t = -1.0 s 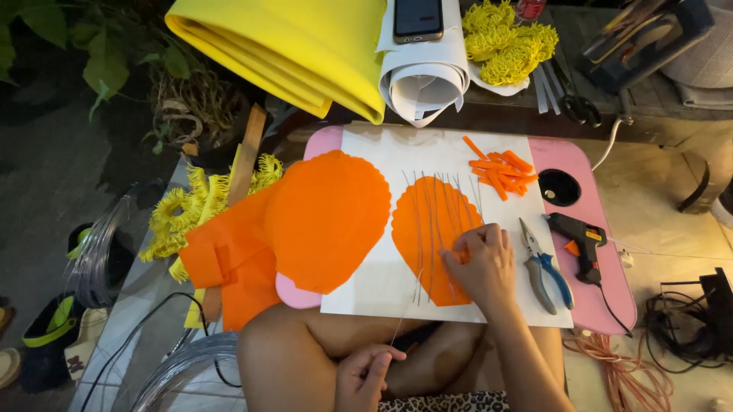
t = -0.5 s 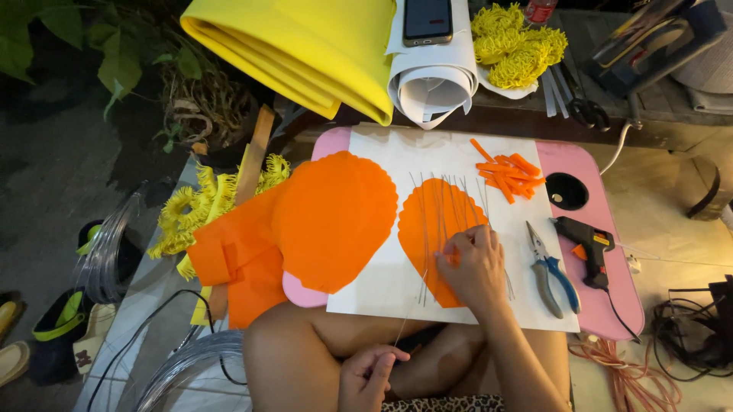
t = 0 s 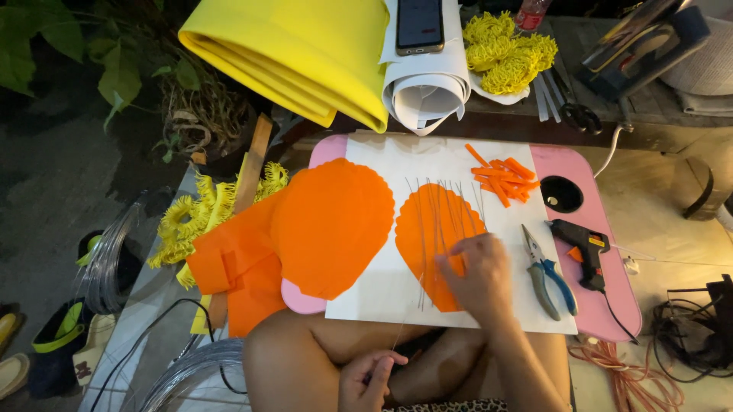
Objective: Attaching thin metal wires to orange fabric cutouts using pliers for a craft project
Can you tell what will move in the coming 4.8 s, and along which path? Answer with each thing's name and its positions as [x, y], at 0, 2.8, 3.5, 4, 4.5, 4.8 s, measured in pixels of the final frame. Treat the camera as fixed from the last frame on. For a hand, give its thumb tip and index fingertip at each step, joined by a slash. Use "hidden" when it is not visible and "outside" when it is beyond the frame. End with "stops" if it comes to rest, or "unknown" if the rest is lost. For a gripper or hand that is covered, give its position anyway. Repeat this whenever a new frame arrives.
thin metal wire: [409, 309] hidden hidden hidden hidden [457, 332]
right hand: [442, 258]/[454, 255] [438, 317]/[432, 320] [441, 328]/[437, 330] [444, 345]/[438, 343] [455, 323]/[447, 326] [494, 297]/[488, 298]

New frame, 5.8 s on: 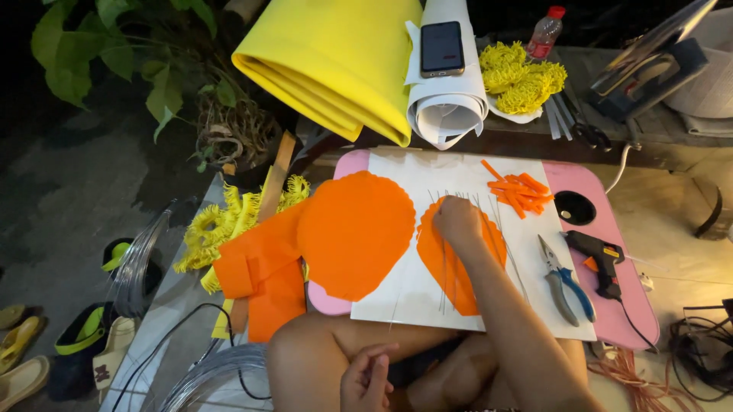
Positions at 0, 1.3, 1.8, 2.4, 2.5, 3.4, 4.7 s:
thin metal wire: hidden hidden [453, 227] [451, 226] [451, 226] [451, 254] [451, 252]
right hand: [445, 213]/[446, 215] [444, 236]/[454, 235] [455, 216]/[461, 206] [448, 230]/[447, 215] [448, 230]/[447, 217] [461, 237]/[450, 223] [441, 248]/[441, 235]

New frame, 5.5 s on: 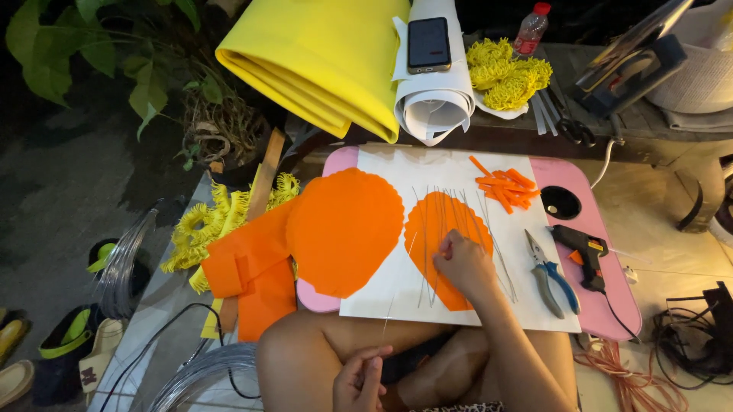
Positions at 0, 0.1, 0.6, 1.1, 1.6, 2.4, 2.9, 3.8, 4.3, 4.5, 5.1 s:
thin metal wire: [396, 288] [397, 288] [397, 289] [400, 290] [400, 287] [403, 284] [399, 285] [404, 293] [401, 301] [400, 303] [392, 305]
left hand: [376, 364]/[386, 354] [376, 365]/[386, 355] [378, 364]/[387, 355] [380, 366]/[390, 355] [380, 367]/[389, 358] [380, 367]/[390, 358] [378, 369]/[388, 359] [384, 378]/[395, 366] [379, 392]/[391, 378] [378, 396]/[390, 382] [372, 397]/[384, 381]
right hand: [440, 259]/[446, 255] [444, 259]/[445, 254] [448, 262]/[446, 255] [471, 259]/[473, 256] [425, 274]/[426, 274] [422, 233]/[427, 229] [429, 226]/[429, 214] [435, 257]/[435, 243] [436, 257]/[435, 252] [435, 253]/[435, 252] [432, 229]/[437, 228]

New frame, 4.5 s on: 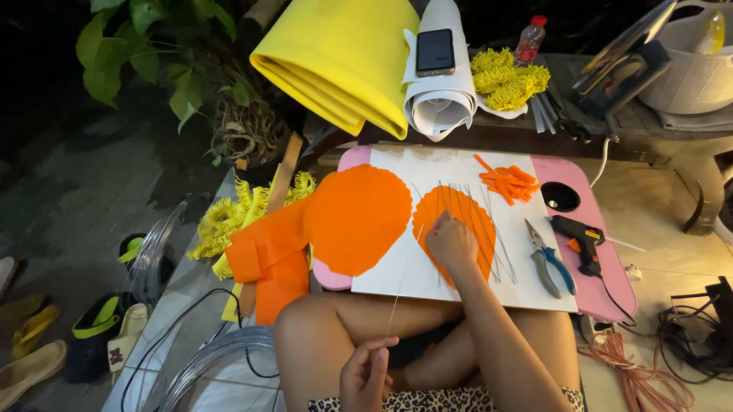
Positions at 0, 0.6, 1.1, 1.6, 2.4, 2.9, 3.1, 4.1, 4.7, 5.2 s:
thin metal wire: [404, 275] [398, 276] [390, 280] [379, 235] [395, 240] [386, 235] [384, 235] [396, 250] [384, 258] [390, 255]
thin metal wire: hidden hidden hidden [448, 233] [471, 233] [457, 237] [456, 235] [428, 238] [432, 231] [439, 233]
left hand: [383, 354]/[395, 344] [378, 354]/[390, 343] [373, 358]/[384, 348] [390, 282]/[401, 286] [409, 307]/[412, 297] [406, 316]/[409, 306] [406, 315]/[407, 308] [410, 324]/[411, 317] [398, 327]/[399, 321] [395, 323]/[400, 316]
right hand: [438, 235]/[437, 234] [436, 216]/[440, 216] [436, 213]/[447, 213] [452, 212]/[452, 198] [482, 220]/[480, 210] [465, 235]/[461, 226] [459, 237]/[454, 227] [428, 255]/[422, 248] [441, 235]/[437, 234] [448, 236]/[446, 239]

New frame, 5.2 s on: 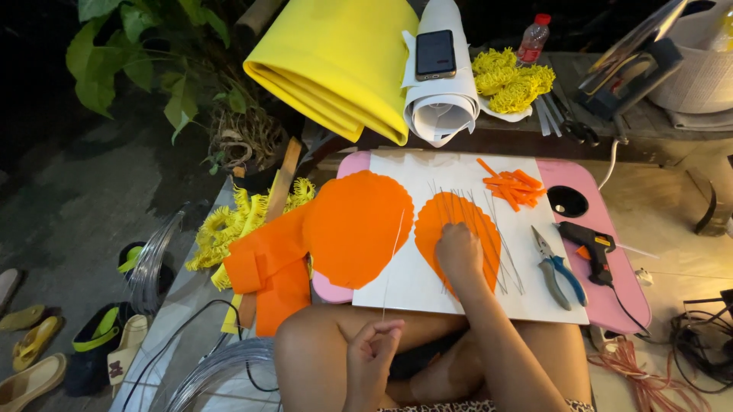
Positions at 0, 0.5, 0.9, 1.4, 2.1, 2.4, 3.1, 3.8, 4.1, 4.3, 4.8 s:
thin metal wire: [391, 263] [389, 261] [386, 261] [388, 260] [388, 260] [385, 263] [397, 272] stops
left hand: [397, 335]/[402, 327] [384, 330]/[394, 322] [380, 333]/[391, 326] [382, 333]/[392, 327] [384, 332]/[394, 327] [381, 334]/[385, 324] [391, 334]/[389, 338] stops
right hand: [450, 242]/[448, 245] [449, 238]/[448, 242] [448, 240]/[448, 243] [449, 239]/[448, 217] [445, 239]/[446, 221] [505, 238]/[505, 238] [487, 256]/[493, 261] [490, 252]/[494, 256] [531, 240]/[534, 236] [535, 241]/[537, 241] [501, 229]/[506, 228]

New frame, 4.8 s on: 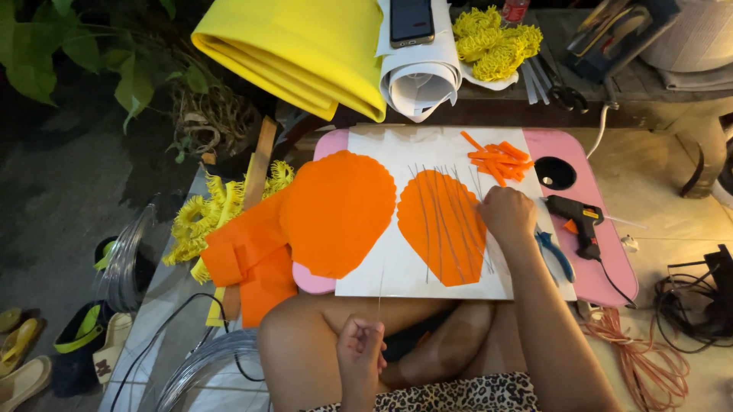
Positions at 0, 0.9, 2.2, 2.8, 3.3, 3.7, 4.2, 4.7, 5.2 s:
thin metal wire: [381, 263] [382, 261] [383, 263] [384, 264] [383, 264] [394, 261] [409, 246] [427, 245] [449, 267]
left hand: [378, 327]/[377, 332] [379, 323]/[379, 329] [380, 323]/[380, 330] [381, 326]/[379, 331] [379, 327]/[377, 334] [384, 333]/[384, 338] [400, 319]/[400, 316] [415, 321]/[415, 321] [429, 341]/[430, 337]
right hand: [486, 208]/[491, 207] [507, 244]/[490, 238] [468, 256]/[449, 251] [439, 256]/[431, 252] [451, 246]/[437, 245] [490, 220]/[498, 224] [502, 220]/[505, 222] [452, 287]/[446, 267] [454, 297]/[444, 284]

